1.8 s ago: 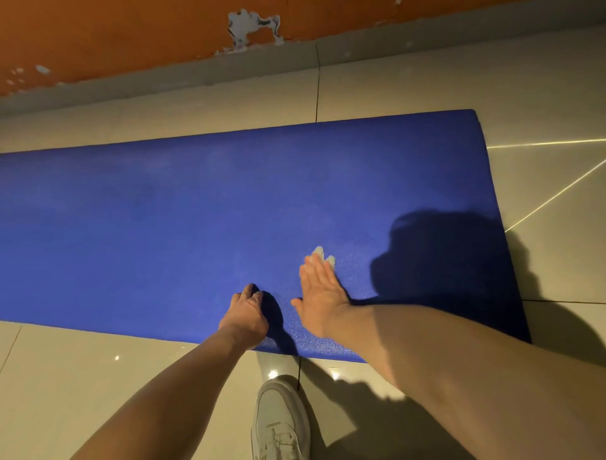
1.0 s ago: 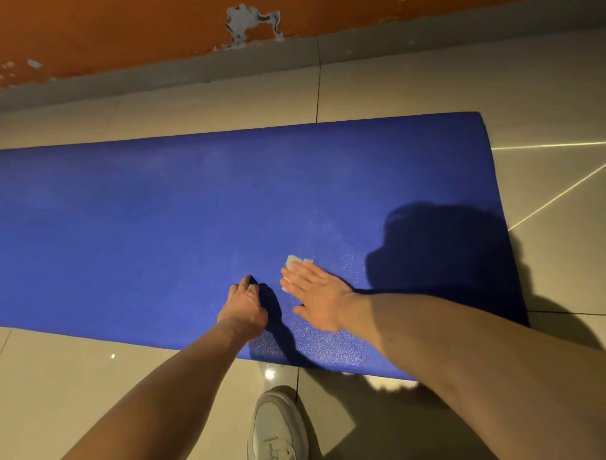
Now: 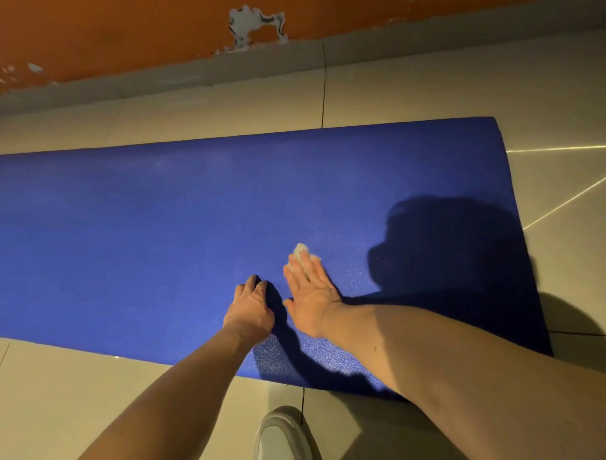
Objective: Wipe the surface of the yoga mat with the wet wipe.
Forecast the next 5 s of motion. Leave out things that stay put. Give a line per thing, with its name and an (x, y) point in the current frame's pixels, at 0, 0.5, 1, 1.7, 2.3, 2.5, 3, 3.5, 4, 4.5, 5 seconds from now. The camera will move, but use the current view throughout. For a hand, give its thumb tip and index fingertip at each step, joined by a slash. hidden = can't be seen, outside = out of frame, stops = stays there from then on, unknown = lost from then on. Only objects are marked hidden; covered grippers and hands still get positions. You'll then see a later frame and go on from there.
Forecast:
white wet wipe: (301, 254) (323, 230) (347, 202) (313, 196) (312, 179) (351, 155) (336, 149) (319, 137) (323, 130) (380, 127) (393, 132)
left hand: (263, 306)/(260, 278) (268, 290)/(263, 262) (276, 268)/(266, 242) (283, 247)/(271, 225) (287, 239)/(274, 221) (291, 229)/(275, 212) (301, 215)/(286, 197) (309, 220)/(291, 198) (309, 219)/(292, 197) (309, 220)/(292, 197) (306, 221)/(289, 201)
right hand: (287, 293)/(291, 258) (295, 263)/(310, 231) (318, 227)/(337, 201) (298, 230)/(306, 201) (296, 210)/(304, 183) (335, 180)/(346, 157) (324, 175)/(331, 152) (308, 163)/(315, 141) (310, 154)/(320, 133) (345, 145)/(375, 128) (357, 157)/(382, 135)

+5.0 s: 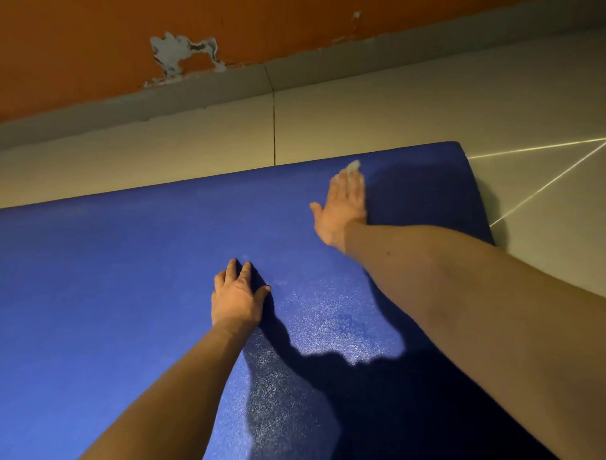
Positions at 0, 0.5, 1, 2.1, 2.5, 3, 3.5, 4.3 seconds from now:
white wet wipe: (351, 170) (355, 188) (356, 208) (346, 262) (312, 319) (317, 350) (349, 354) (333, 413)
left hand: (265, 284)/(244, 260) (276, 304)/(250, 273) (277, 324)/(254, 287) (284, 379)/(264, 334) (283, 396)/(267, 348) (287, 416)/(273, 365) (291, 430)/(277, 375) (298, 450)/(292, 391)
right hand: (315, 201)/(340, 173) (320, 218)/(347, 189) (332, 244)/(353, 212) (332, 306)/(342, 266) (301, 379)/(308, 328) (306, 413)/(315, 357) (326, 418)/(343, 364) outside/(338, 420)

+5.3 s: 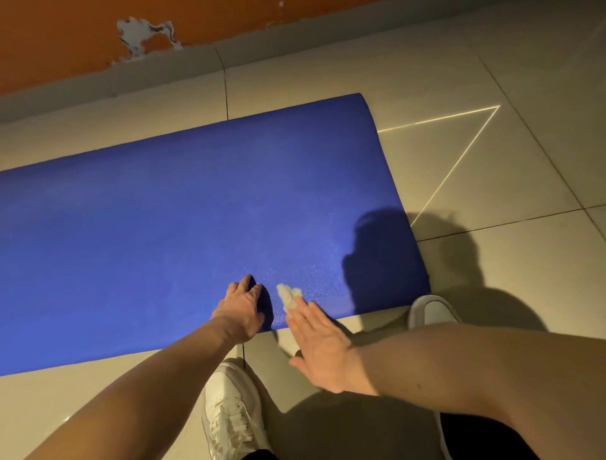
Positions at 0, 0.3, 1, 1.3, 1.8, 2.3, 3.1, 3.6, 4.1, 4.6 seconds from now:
white wet wipe: (289, 295) (314, 295) (321, 291) (319, 302) (305, 296) (279, 324) (325, 296) (324, 294) (378, 253) (382, 245)
left hand: (259, 311)/(256, 279) (265, 309)/(261, 281) (309, 291)/(306, 290) (314, 303)/(308, 302) (301, 297)/(301, 303) (244, 311)/(247, 286) (279, 298)/(281, 269) (291, 290)/(291, 258) (297, 292)/(294, 259) (299, 295)/(297, 262)
right hand: (288, 350)/(291, 304) (322, 346)/(318, 302) (333, 292)/(324, 277) (320, 293)/(317, 288) (309, 302)/(309, 292) (308, 318)/(291, 323) (333, 339)/(324, 308) (316, 340)/(306, 301) (353, 293)/(366, 255) (359, 285)/(371, 247)

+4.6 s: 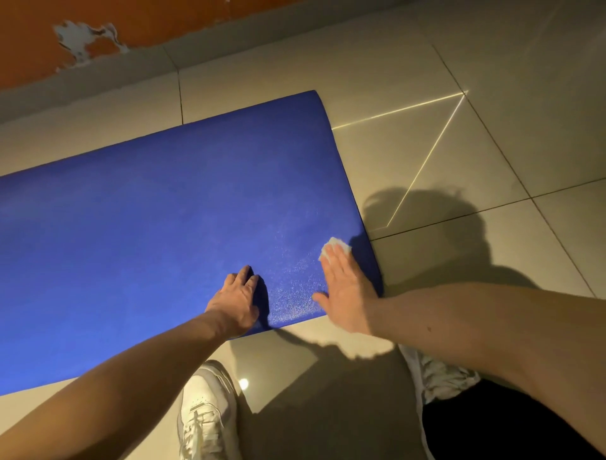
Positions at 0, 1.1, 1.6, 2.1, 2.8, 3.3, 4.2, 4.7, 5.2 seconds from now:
white wet wipe: (334, 248) (360, 254) (305, 269) (276, 279) (272, 242) (240, 254) (282, 178) (271, 175) (240, 186)
left hand: (255, 304)/(253, 270) (257, 306)/(256, 276) (254, 307)/(256, 275) (238, 302)/(237, 272) (226, 297)/(219, 268) (218, 281)/(211, 252) (216, 261)/(209, 234) (220, 237)/(206, 216) (220, 224)/(205, 208)
right hand: (313, 290)/(324, 251) (325, 283)/(353, 250) (304, 307)/(303, 269) (281, 318)/(269, 285) (275, 273)/(270, 240) (245, 285)/(239, 253) (271, 202)/(284, 175) (265, 199)/(271, 173) (239, 211)/(240, 184)

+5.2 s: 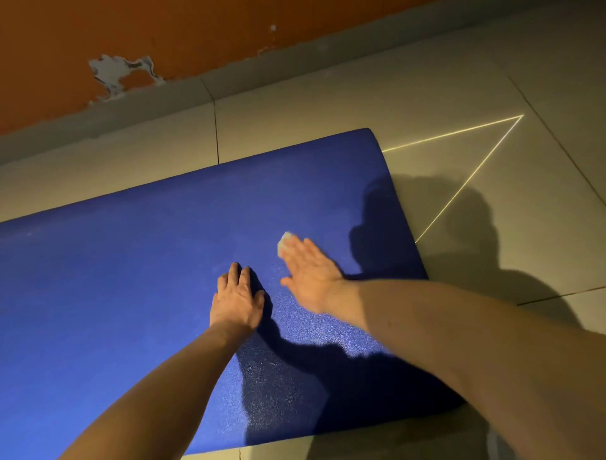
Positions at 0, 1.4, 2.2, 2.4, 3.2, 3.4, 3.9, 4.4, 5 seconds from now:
white wet wipe: (285, 244) (294, 272) (346, 207) (325, 224) (309, 195) (330, 171) (308, 200) (312, 205) (284, 193)
left hand: (261, 289)/(243, 266) (303, 264)/(296, 316) (300, 269)/(288, 265) (297, 279)/(277, 258) (286, 270)/(250, 236) (282, 272)/(244, 244) stops
right hand: (284, 273)/(285, 241) (287, 251)/(281, 258) (356, 205)/(357, 215) (338, 239)/(325, 232) (316, 224)/(311, 196) (320, 204)/(333, 174) (309, 236)/(301, 203) (312, 233)/(300, 210) (286, 221)/(275, 185)

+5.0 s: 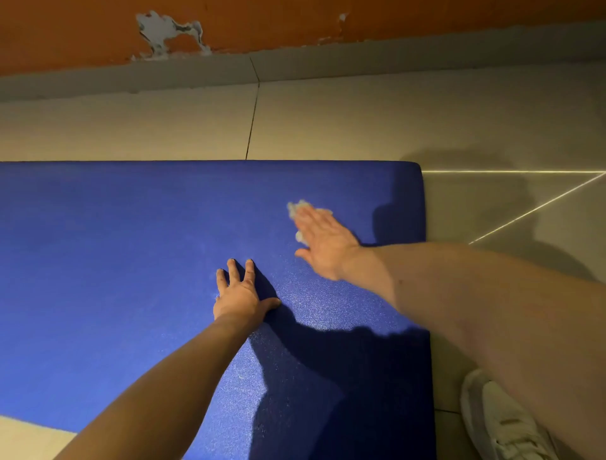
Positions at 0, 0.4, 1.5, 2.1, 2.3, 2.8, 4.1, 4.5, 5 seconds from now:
white wet wipe: (303, 216) (278, 224) (343, 165) (394, 170) (411, 176) (398, 194) (399, 188) (398, 195) (379, 234)
left hand: (277, 299)/(248, 257) (277, 299)/(246, 254) (284, 279)/(259, 245) (312, 280)/(287, 243) (316, 288)/(292, 248) (319, 292)/(296, 250) (312, 312)/(299, 264) stops
right hand: (297, 247)/(295, 205) (272, 256)/(278, 218) (325, 179)/(349, 155) (377, 184)/(403, 157) (386, 188)/(421, 168) (382, 221)/(403, 188) (384, 205)/(407, 181) (409, 221)/(402, 185) (359, 275)/(364, 238)

